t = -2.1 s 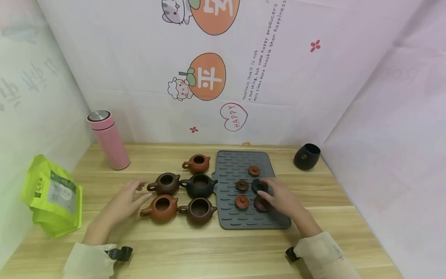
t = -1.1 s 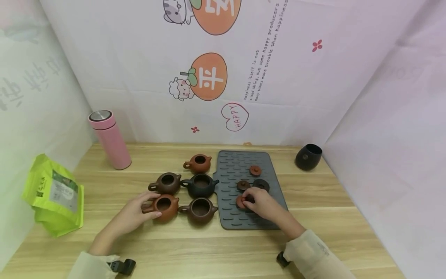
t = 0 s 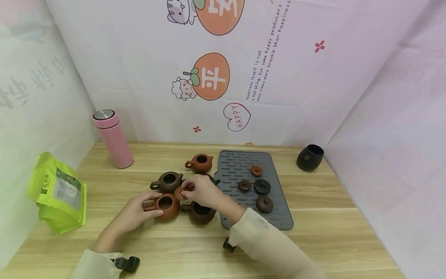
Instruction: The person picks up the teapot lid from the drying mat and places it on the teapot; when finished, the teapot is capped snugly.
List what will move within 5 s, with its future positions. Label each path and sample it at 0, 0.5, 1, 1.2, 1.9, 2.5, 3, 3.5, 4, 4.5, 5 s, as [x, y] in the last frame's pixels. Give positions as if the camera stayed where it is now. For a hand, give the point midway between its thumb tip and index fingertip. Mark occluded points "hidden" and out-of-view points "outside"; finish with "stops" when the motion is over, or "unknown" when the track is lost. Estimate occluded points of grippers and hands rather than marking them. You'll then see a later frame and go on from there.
large terracotta teapot lid: [180, 194] [164, 201] stops
large dark brown teapot lid: [264, 204] [264, 204] [264, 204] [264, 204] [264, 204] [264, 204] [263, 203] [243, 198] [208, 200] [201, 205] [201, 205]
left hand: [168, 203] [168, 203] [167, 203] [168, 202] [182, 197] [202, 206] stops
right hand: [186, 192] [169, 198] [168, 200] [169, 199] [220, 185] [265, 195] [269, 202] [248, 197] [214, 199] [205, 205] [208, 201]

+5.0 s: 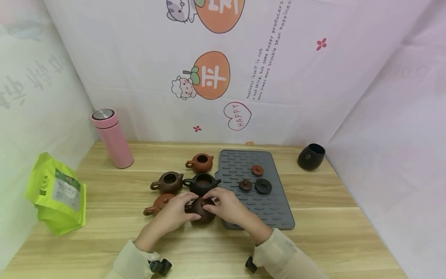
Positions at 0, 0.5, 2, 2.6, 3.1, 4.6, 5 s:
small brown teapot lid: [245, 185] [245, 185] [171, 177] [170, 179] hidden [168, 178] [168, 178]
black teapot lid: [263, 186] [263, 186] [263, 186] [263, 186] [263, 186] [262, 185] [243, 178]
left hand: [204, 206] [173, 178] [170, 181] [171, 180] [192, 173] [205, 182] [205, 181]
right hand: [209, 202] [248, 184] [178, 173] [174, 177] [209, 172] [267, 184] [248, 178]

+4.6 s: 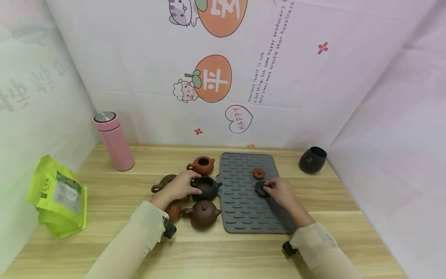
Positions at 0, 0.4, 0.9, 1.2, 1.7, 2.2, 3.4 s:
black teapot lid: [263, 188] [244, 181] [213, 179] [206, 180] [204, 184] stops
small terracotta teapot lid: [259, 174] [259, 174] [259, 174] [259, 174] [259, 174] hidden [228, 161]
left hand: [206, 184] [206, 184] [205, 184] [205, 184] [206, 183] [204, 159] [205, 163]
right hand: [269, 187] [250, 181] [218, 178] [211, 179] [210, 181] [257, 168] [233, 159]

